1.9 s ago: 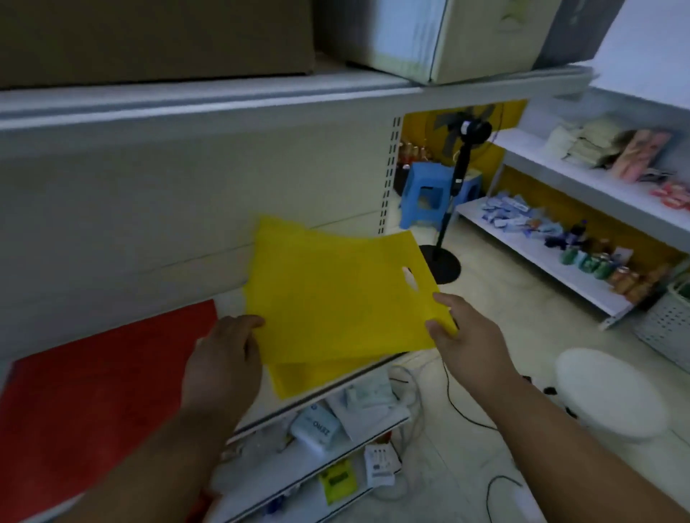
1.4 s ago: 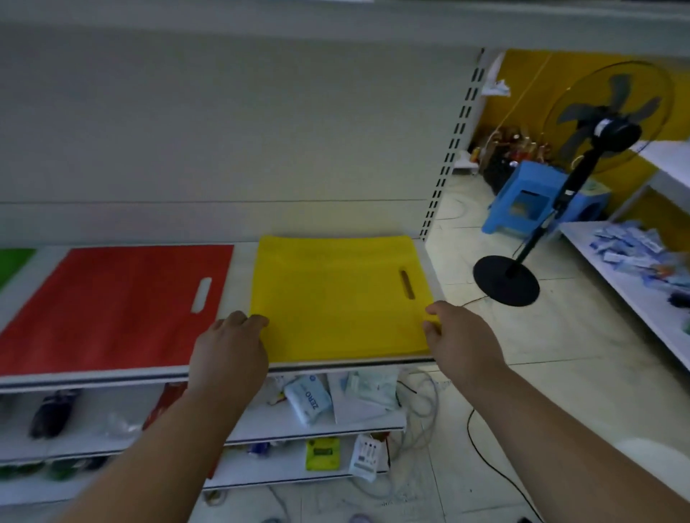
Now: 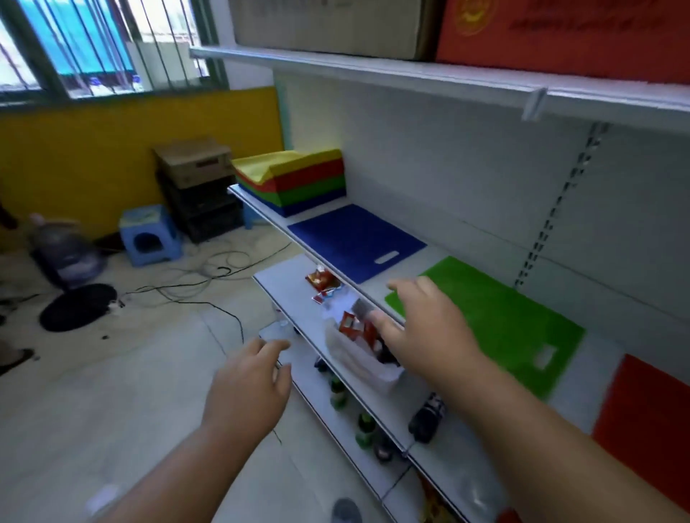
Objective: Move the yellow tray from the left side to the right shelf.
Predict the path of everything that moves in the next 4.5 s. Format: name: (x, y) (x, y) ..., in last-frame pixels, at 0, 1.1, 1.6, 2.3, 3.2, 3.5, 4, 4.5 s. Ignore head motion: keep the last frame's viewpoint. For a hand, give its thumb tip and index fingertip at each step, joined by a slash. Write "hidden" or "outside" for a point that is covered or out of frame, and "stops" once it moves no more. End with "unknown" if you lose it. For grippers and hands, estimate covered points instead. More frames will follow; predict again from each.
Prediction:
yellow non-woven bag with cut-out handle: (285, 163) (285, 163) (285, 163) (263, 164) (304, 201) (388, 285) outside hidden
left hand: (285, 366)/(287, 349) (210, 183)/(216, 178) (231, 166)/(239, 161) (229, 157)/(229, 151) (265, 199)/(280, 192) (337, 257)/(356, 250) outside outside
right hand: (373, 310)/(386, 281) (250, 152)/(267, 145) (271, 172)/(270, 171) (253, 166)/(267, 164) (255, 246)/(282, 236) (331, 381)/(371, 379) unknown

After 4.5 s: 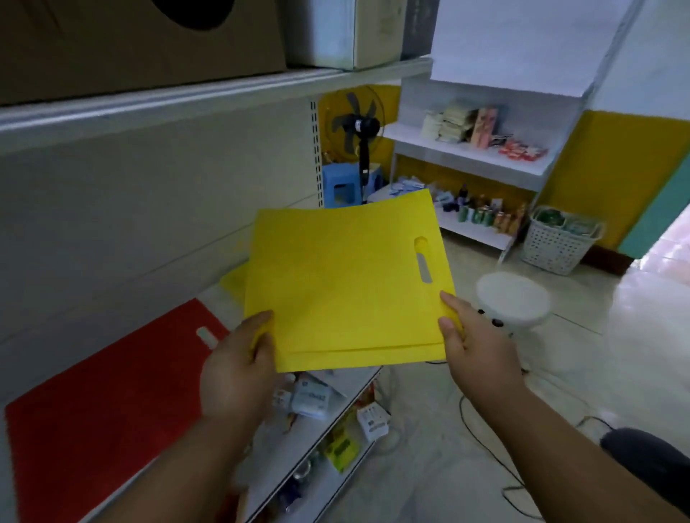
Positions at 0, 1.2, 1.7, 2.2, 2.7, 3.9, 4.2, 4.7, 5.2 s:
yellow non-woven bag with cut-out handle: (350, 284) (312, 276) (312, 265) stops
left hand: (265, 336)/(269, 311) (295, 318)/(282, 310) (254, 388)/(237, 383) unknown
right hand: (442, 320)/(442, 291) (371, 252)/(371, 252) (290, 296)/(283, 278) unknown

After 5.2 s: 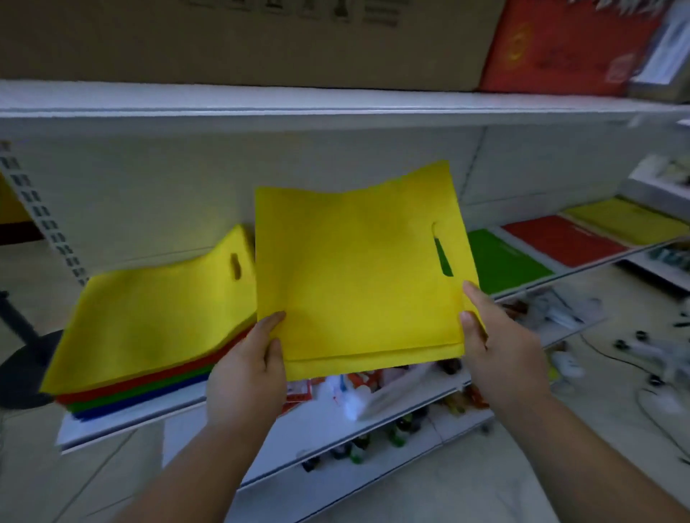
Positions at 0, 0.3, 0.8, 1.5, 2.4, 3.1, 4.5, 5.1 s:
yellow non-woven bag with cut-out handle: (361, 275) (539, 269) (688, 252) outside (633, 222) (625, 220) stops
left hand: (275, 338)/(282, 310) (467, 302)/(472, 277) (609, 254)/(613, 239) (663, 221)/(662, 208) (642, 226)/(631, 221) (650, 231)/(639, 226) (497, 473)/(465, 478) (192, 470)/(157, 451)
right hand: (462, 314)/(464, 280) (665, 314)/(667, 284) outside outside (682, 215)/(670, 212) (678, 210)/(670, 205) (475, 342)/(437, 317) (284, 324)/(269, 290)

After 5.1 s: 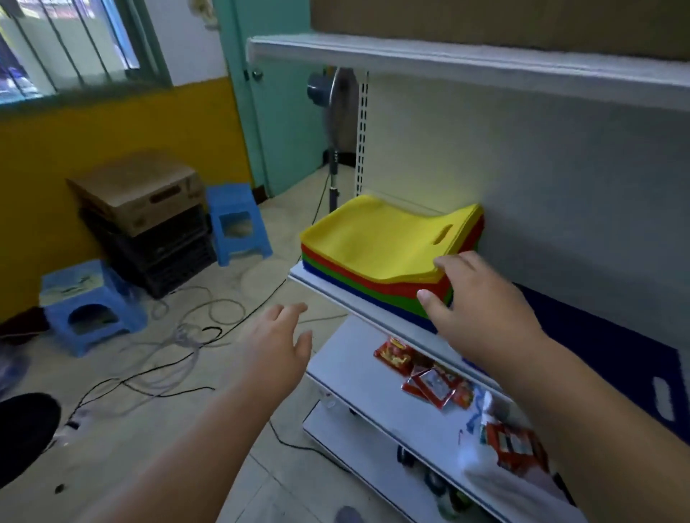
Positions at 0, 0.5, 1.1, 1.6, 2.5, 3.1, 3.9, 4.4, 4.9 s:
yellow non-woven bag with cut-out handle: (386, 239) (386, 239) (371, 244) (367, 245) (398, 237) outside hidden hidden hidden
left hand: (306, 324)/(303, 298) (305, 255)/(306, 239) (294, 221)/(291, 228) (287, 235)/(298, 223) (296, 239)/(308, 237) outside unknown
right hand: (422, 286)/(435, 255) (408, 255)/(429, 251) (388, 268)/(404, 268) (382, 258)/(411, 246) (431, 289)/(448, 267) unknown

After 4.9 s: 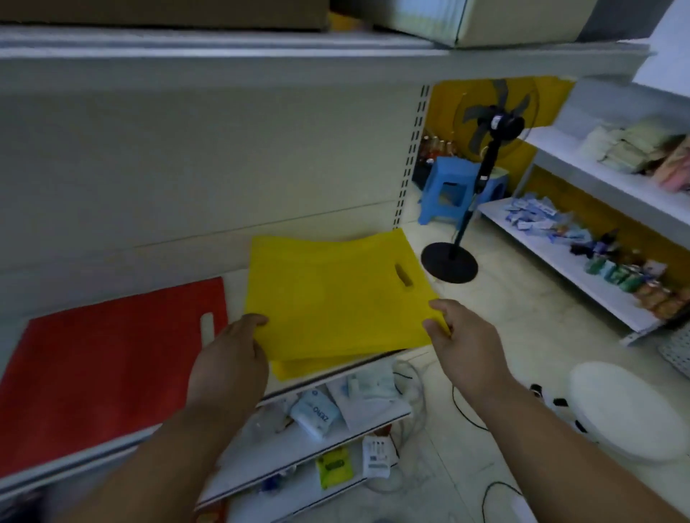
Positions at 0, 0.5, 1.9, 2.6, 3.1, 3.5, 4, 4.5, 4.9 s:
left hand: (252, 336)/(264, 310) (286, 350)/(285, 337) unknown
right hand: (427, 320)/(430, 300) (430, 303)/(433, 305) unknown

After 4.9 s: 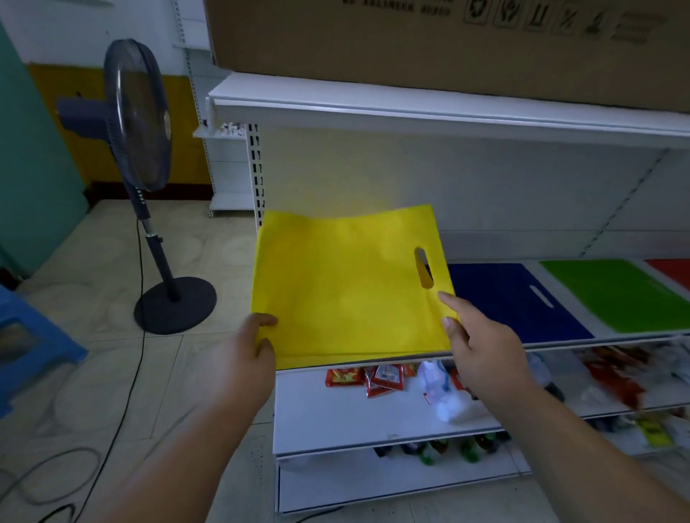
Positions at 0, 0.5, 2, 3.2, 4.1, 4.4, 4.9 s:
yellow non-woven bag with cut-out handle: (350, 286) (608, 295) outside outside hidden hidden hidden
left hand: (260, 341)/(277, 321) (540, 330)/(548, 307) outside outside outside outside (577, 502)/(544, 481)
right hand: (448, 319)/(440, 291) outside outside outside outside outside (607, 361)/(563, 325)

